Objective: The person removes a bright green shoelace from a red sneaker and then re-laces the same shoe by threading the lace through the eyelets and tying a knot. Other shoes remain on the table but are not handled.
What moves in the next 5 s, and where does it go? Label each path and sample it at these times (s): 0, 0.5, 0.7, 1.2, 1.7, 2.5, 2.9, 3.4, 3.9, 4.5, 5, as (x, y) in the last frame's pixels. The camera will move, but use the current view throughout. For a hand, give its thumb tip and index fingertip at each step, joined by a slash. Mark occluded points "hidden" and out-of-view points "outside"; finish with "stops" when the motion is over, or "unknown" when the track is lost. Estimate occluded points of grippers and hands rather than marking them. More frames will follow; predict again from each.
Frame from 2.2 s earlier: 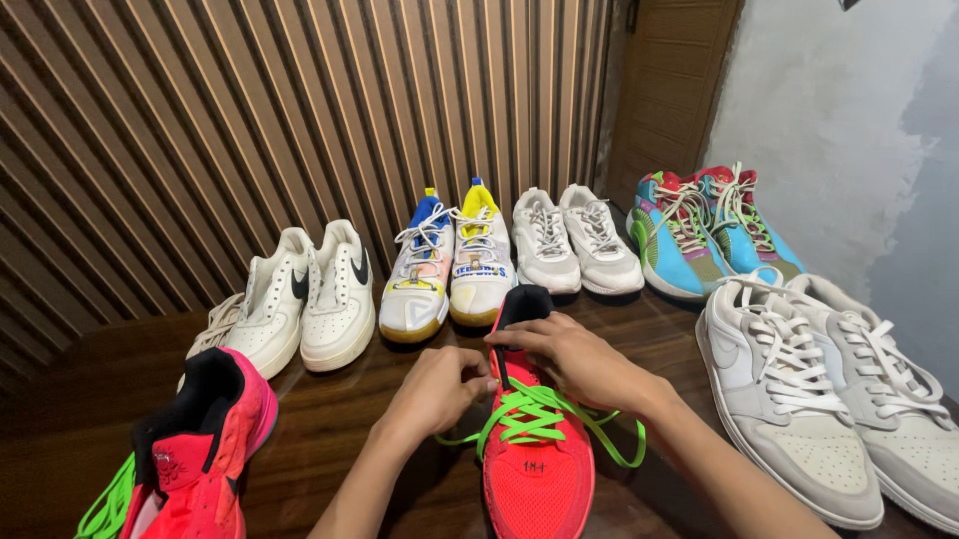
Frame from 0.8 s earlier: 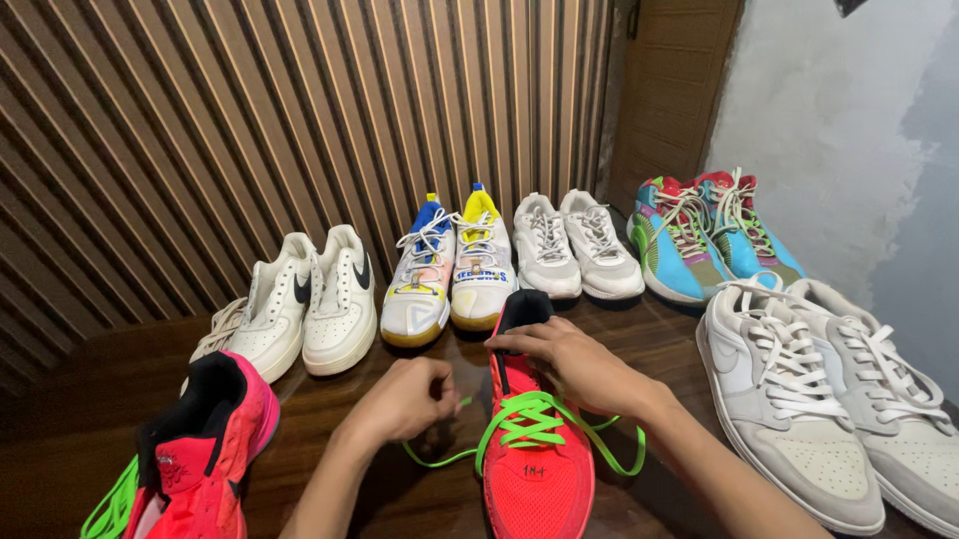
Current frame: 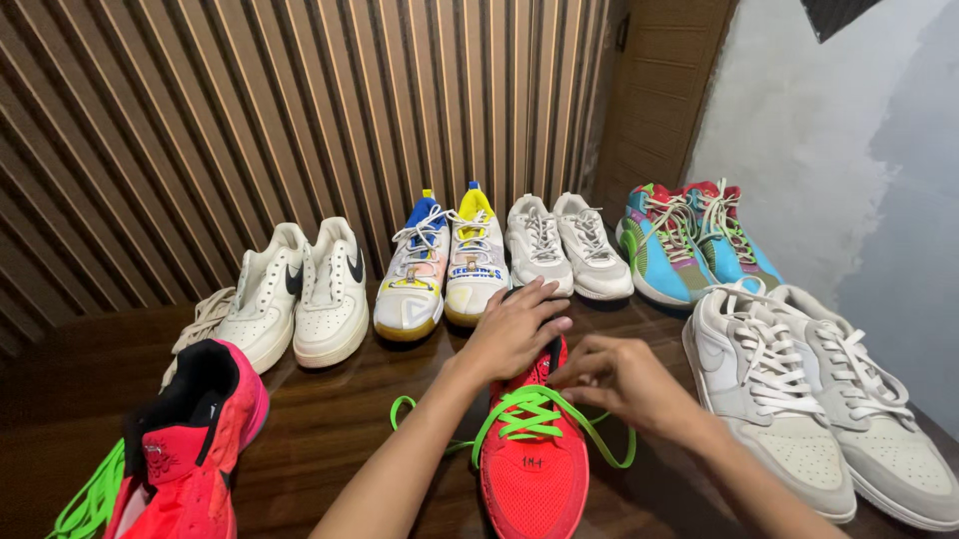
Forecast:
bright green shoelace: (532, 410) (533, 411) (532, 411) (528, 413) (535, 411) (529, 415) (539, 413) (538, 410) (547, 410) (548, 413) (559, 407)
left hand: (567, 323)/(566, 303) (567, 324)/(564, 315) (567, 324)/(564, 313) (567, 324)/(563, 313) (566, 324)/(563, 315) (565, 323)/(562, 314) (566, 322)/(563, 314) (567, 326)/(561, 315) (565, 320)/(562, 311) (526, 374)/(518, 344) (525, 373)/(512, 348)
right hand: (569, 400)/(559, 383) (571, 398)/(569, 380) (579, 409)/(568, 387) (561, 401)/(553, 379) (574, 407)/(570, 390) (558, 390)/(562, 375) (590, 391)/(579, 364) (590, 373)/(588, 358) (627, 363)/(625, 349) (571, 394)/(584, 387) (672, 375)/(670, 365)

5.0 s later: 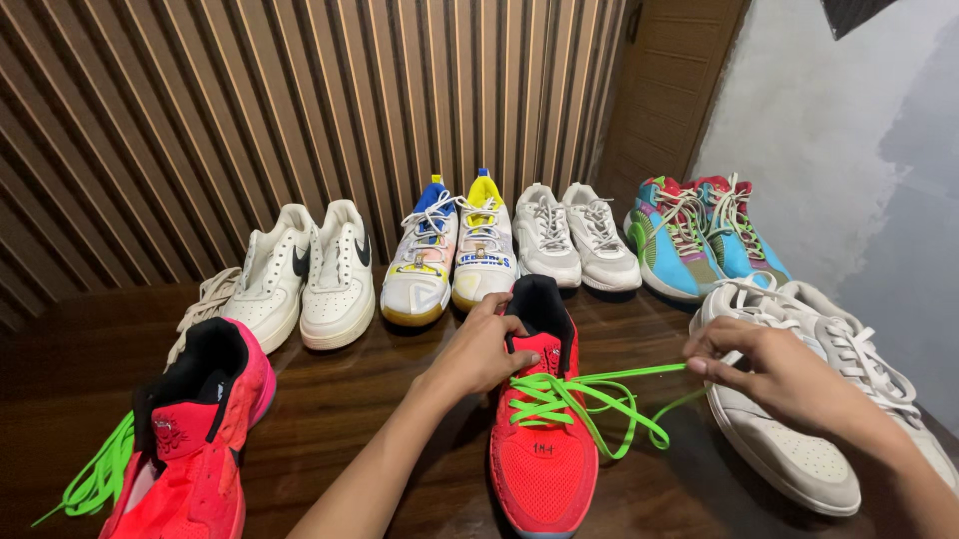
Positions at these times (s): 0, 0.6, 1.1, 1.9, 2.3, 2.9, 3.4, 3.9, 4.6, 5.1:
bright green shoelace: (569, 397) (560, 401) (566, 402) (557, 408) (531, 414) (542, 412) (526, 419) (542, 415) (523, 417) (550, 408)
left hand: (534, 363)/(521, 337) (534, 364)/(521, 337) (535, 364)/(522, 338) (515, 349)/(517, 326) (506, 349)/(517, 333) (507, 351)/(511, 335) (507, 373)/(510, 331) stops
right hand: (684, 368)/(681, 358) (577, 376)/(585, 363) (621, 378)/(619, 360) (563, 391)/(564, 374) (516, 399)/(524, 384) (532, 385)/(540, 379) (515, 396)/(521, 384) (533, 390)/(541, 398) (505, 395)/(519, 382) (526, 379)/(533, 384)

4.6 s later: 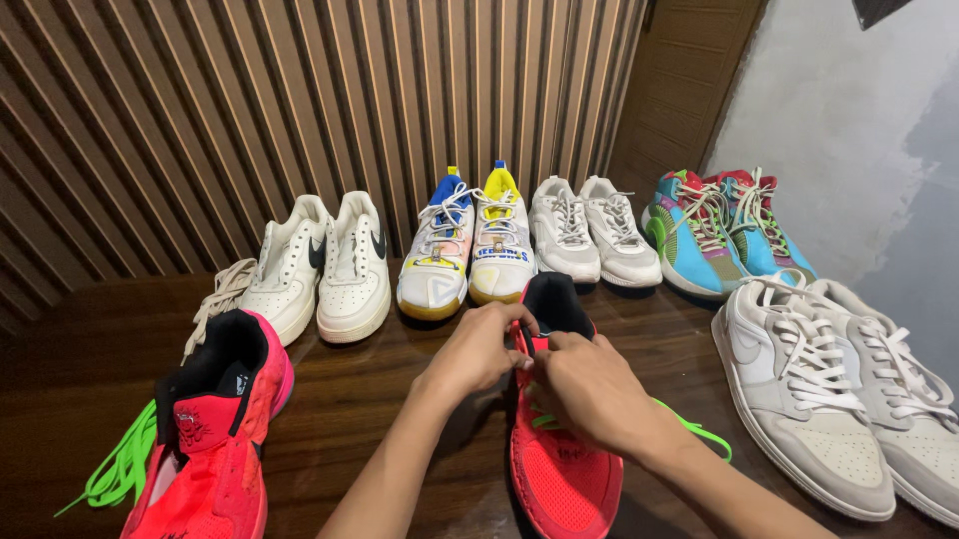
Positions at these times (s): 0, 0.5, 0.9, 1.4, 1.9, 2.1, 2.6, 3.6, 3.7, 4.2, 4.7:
bright green shoelace: (545, 415) (579, 407) (585, 421) (551, 430) (575, 419) (598, 408) (597, 402) (596, 410) (596, 413) (597, 410) (607, 410)
left hand: (525, 370)/(527, 331) (530, 371)/(528, 331) (531, 373)/(530, 330) (523, 366)/(529, 331) (526, 369)/(531, 330) (532, 375)/(531, 330) (543, 366)/(541, 324) (537, 362)/(536, 318) (537, 363)/(539, 322) (543, 356)/(548, 319) (594, 410)/(577, 401)
right hand: (529, 392)/(542, 379) (557, 377)/(563, 382) (587, 413)/(599, 413) (518, 394)/(544, 385) (537, 371)/(548, 377) (584, 341)/(587, 355) (633, 362)/(650, 358) (544, 361)/(548, 368) (550, 390)/(556, 391) (600, 358)/(594, 340) (618, 402)/(580, 364)

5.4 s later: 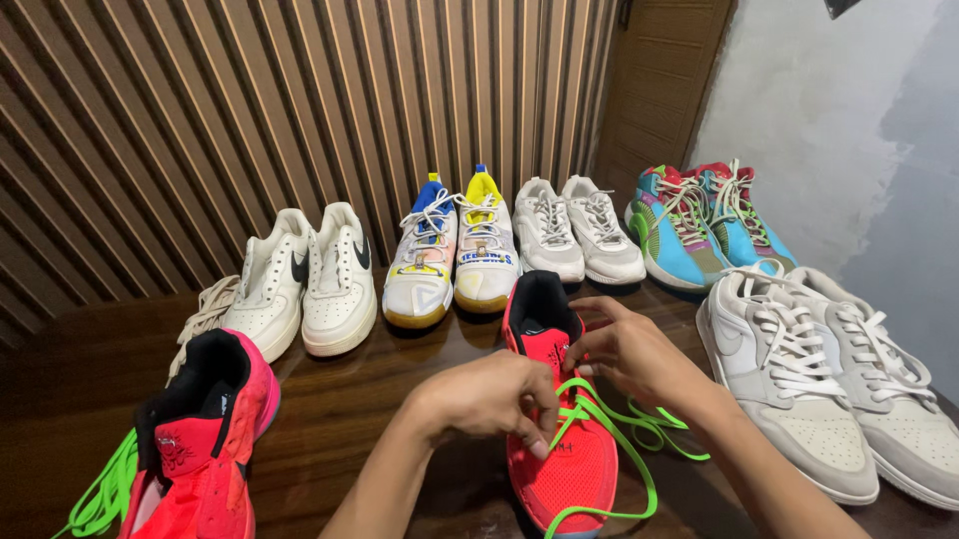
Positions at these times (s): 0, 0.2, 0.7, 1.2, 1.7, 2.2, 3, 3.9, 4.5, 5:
bright green shoelace: (584, 409) (585, 409) (593, 408) (595, 408) (575, 406) (593, 406) (557, 408) (607, 415) (571, 414) (603, 407)
left hand: (541, 457)/(541, 437) (560, 435)/(543, 413) (590, 423)/(559, 416) (581, 429)/(561, 422) (540, 381)/(514, 368) (574, 412)/(556, 413) (461, 369)/(451, 355) (585, 412)/(569, 414) (555, 383)/(532, 372) (589, 404)/(578, 402)

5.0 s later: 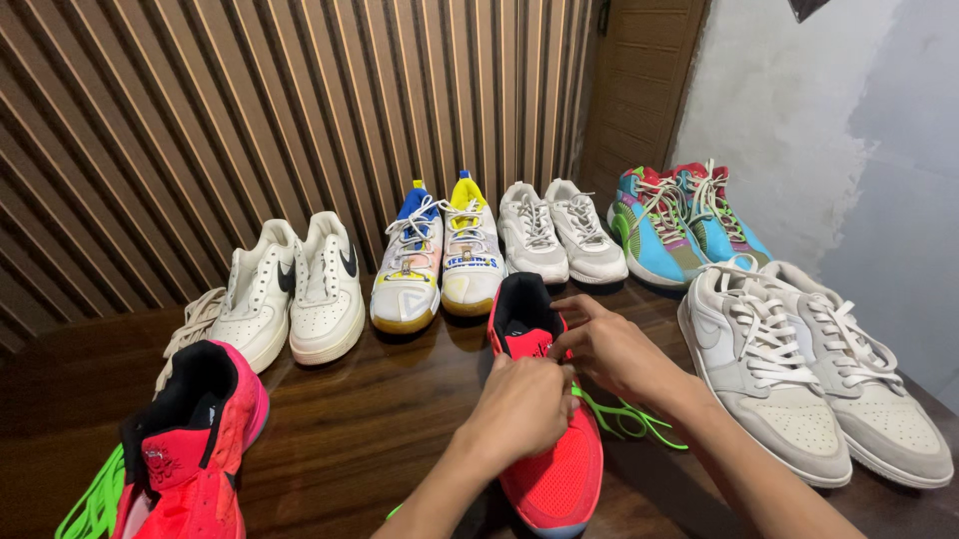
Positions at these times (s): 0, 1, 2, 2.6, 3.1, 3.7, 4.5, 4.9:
bright green shoelace: (587, 404) (582, 428) (587, 433) (508, 426) (552, 412) (546, 406) (527, 412) (547, 408)
left hand: (574, 402)/(564, 400) (598, 404)/(567, 400) (595, 411)/(574, 417) (509, 383)/(524, 328) (509, 381)/(524, 328) (508, 380)/(516, 326) stops
right hand: (585, 367)/(556, 357) (575, 370)/(554, 358) (587, 391)/(550, 354) (511, 409)/(529, 397) (529, 408)/(533, 408) (541, 365)/(542, 354) (518, 402)/(517, 393) (562, 394)/(571, 406)

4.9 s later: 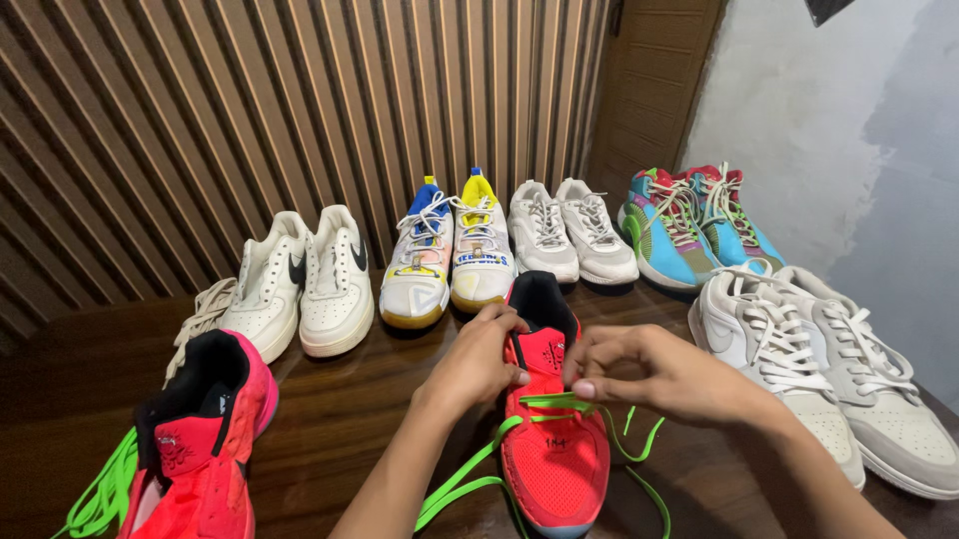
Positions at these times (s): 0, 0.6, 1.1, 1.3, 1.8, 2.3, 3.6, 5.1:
bright green shoelace: (562, 407) (545, 407) (524, 423) (536, 417) (567, 401) (566, 399) (568, 395) (564, 409)
right hand: (578, 393)/(585, 406) (538, 377)/(542, 354) (530, 402)/(519, 384) (528, 404)/(528, 388) (619, 358)/(631, 375) (596, 359)/(592, 309) (586, 328)/(592, 337) (572, 297)/(574, 298)

